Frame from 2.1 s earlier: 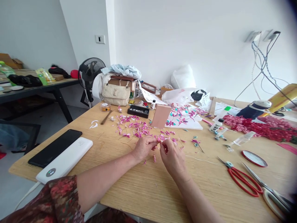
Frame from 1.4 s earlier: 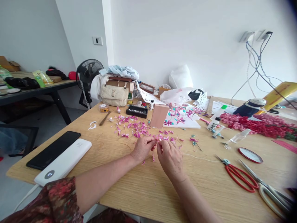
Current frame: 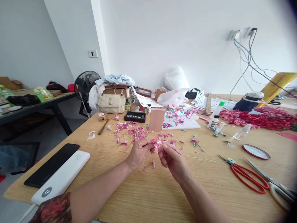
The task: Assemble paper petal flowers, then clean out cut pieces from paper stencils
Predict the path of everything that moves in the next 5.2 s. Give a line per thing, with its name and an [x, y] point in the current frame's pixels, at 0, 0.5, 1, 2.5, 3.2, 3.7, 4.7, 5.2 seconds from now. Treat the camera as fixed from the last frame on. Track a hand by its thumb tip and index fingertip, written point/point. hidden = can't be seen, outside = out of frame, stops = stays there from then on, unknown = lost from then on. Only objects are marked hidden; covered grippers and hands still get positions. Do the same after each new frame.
pink petal flower on wire stem: [157, 143] [160, 147] [161, 147] [158, 146] [158, 145] [157, 144] [153, 148] [155, 143]
thin white thread: [197, 158] [197, 158] [197, 158] [197, 158] [197, 158] [197, 158] [202, 164] [196, 164]
left hand: [157, 143]/[158, 149] [160, 149]/[161, 152] [160, 149]/[162, 153] [159, 148]/[158, 154] [157, 146]/[157, 149] [155, 144]/[155, 147] [157, 151]/[157, 157] [154, 142]/[154, 147]
right hand: [163, 144]/[163, 152] [164, 145]/[167, 153] [168, 141]/[169, 148] [159, 150]/[160, 155] [159, 148]/[162, 154] [161, 145]/[163, 154] [161, 150]/[159, 155] [160, 153]/[163, 162]

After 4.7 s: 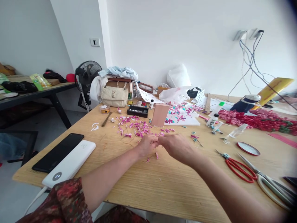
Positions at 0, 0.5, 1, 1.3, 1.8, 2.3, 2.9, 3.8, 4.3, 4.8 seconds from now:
pink petal flower on wire stem: [158, 140] [161, 136] [166, 140] [163, 137] [162, 136] [166, 139] [170, 149] [162, 137] [160, 137] [154, 130]
thin white thread: [204, 155] [198, 156] [202, 155] [204, 155] [200, 154] [207, 152] [205, 153] [202, 155] [203, 158] [199, 152]
left hand: [162, 143]/[162, 149] [160, 135]/[159, 140] [166, 143]/[168, 149] [161, 137]/[163, 141] [160, 136]/[161, 139] [167, 144]/[167, 145] [168, 151]/[171, 153] [162, 137]/[162, 139] [160, 136]/[160, 139] [154, 130]/[153, 131]
right hand: [166, 142]/[164, 146] [164, 145]/[168, 153] [168, 134]/[172, 141] [167, 152]/[167, 159] [167, 148]/[168, 155] [168, 137]/[171, 144] [169, 139]/[173, 146] [161, 145]/[165, 151] [162, 144]/[163, 149] [172, 138]/[171, 130]

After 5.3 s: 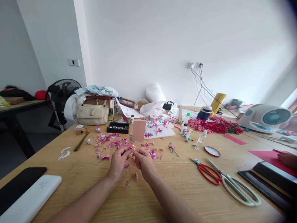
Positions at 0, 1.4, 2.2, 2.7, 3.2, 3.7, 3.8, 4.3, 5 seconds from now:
pink petal flower on wire stem: [133, 149] [137, 152] stops
left hand: [131, 150]/[132, 151] [135, 155]/[137, 154] [134, 154]/[133, 155] [135, 154]/[131, 155] [137, 156]/[137, 158] [137, 157]/[137, 160] [137, 157]/[137, 160] [132, 152]/[138, 158] [137, 156]/[137, 156]
right hand: [132, 152]/[135, 156] [136, 152]/[138, 156] [134, 153]/[135, 156] [135, 153]/[136, 156] [136, 154]/[138, 156] stops

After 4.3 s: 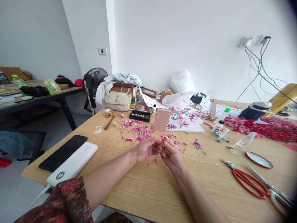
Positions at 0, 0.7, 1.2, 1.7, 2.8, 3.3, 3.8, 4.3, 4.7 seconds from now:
pink petal flower on wire stem: [163, 140] [162, 139] [160, 140] [164, 142] [166, 142] [174, 155] [173, 158] [163, 134] [170, 141]
thin white thread: [197, 160] [197, 160] [196, 160] [206, 159] [210, 160] [208, 159] [205, 158] [203, 157] [213, 160]
left hand: [157, 138]/[162, 145] [162, 143]/[161, 143] [157, 141]/[158, 143] [163, 142]/[163, 144] [163, 144]/[165, 144] [169, 158]/[169, 159] [168, 156]/[170, 160] [159, 136]/[163, 136] [166, 144]/[168, 147]
right hand: [164, 141]/[165, 146] [162, 141]/[164, 145] [158, 148]/[161, 152] [167, 144]/[171, 151] [170, 146]/[173, 153] [171, 141]/[174, 148] [170, 145]/[173, 152] [158, 146]/[162, 153] [176, 156]/[178, 163]

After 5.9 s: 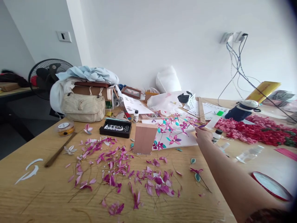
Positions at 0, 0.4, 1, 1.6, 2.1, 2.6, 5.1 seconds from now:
pink petal flower on wire stem: hidden hidden hidden outside [131, 221] outside outside
purple paper petal on wire: [201, 127] [200, 127] [207, 131] outside [148, 222] outside outside
right hand: [197, 125]/[196, 126] [196, 124]/[195, 124] [194, 133]/[197, 135] unknown

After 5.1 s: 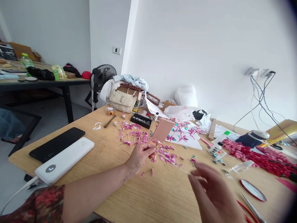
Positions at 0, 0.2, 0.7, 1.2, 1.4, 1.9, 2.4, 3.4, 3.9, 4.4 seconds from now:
pink petal flower on wire stem: [157, 147] [159, 150] [159, 148] [159, 149] [159, 150] [158, 150] [157, 151] [165, 155] [171, 167] [171, 175]
thin white thread: [184, 172] [184, 172] [184, 172] [184, 172] [184, 172] [198, 177] [204, 186] hidden hidden hidden
purple paper petal on wire: [166, 149] [168, 152] [169, 154] [167, 149] [167, 149] [166, 147] [166, 150] [173, 161] [175, 181] [174, 188]
left hand: [157, 149]/[156, 152] [158, 150]/[158, 154] [158, 149]/[159, 154] [159, 150]/[159, 153] [159, 151]/[159, 154] [157, 149]/[157, 154] [156, 151]/[157, 156] [162, 159]/[163, 162] [165, 167]/[167, 171] [164, 169]/[165, 176]
right hand: [188, 173]/[191, 161] [170, 156]/[171, 147] [163, 149]/[161, 150] [163, 147]/[162, 148] [162, 147]/[161, 148] [160, 155]/[160, 156] [170, 158]/[167, 166] [168, 153]/[171, 161] [167, 151]/[170, 159] [166, 159]/[167, 166]

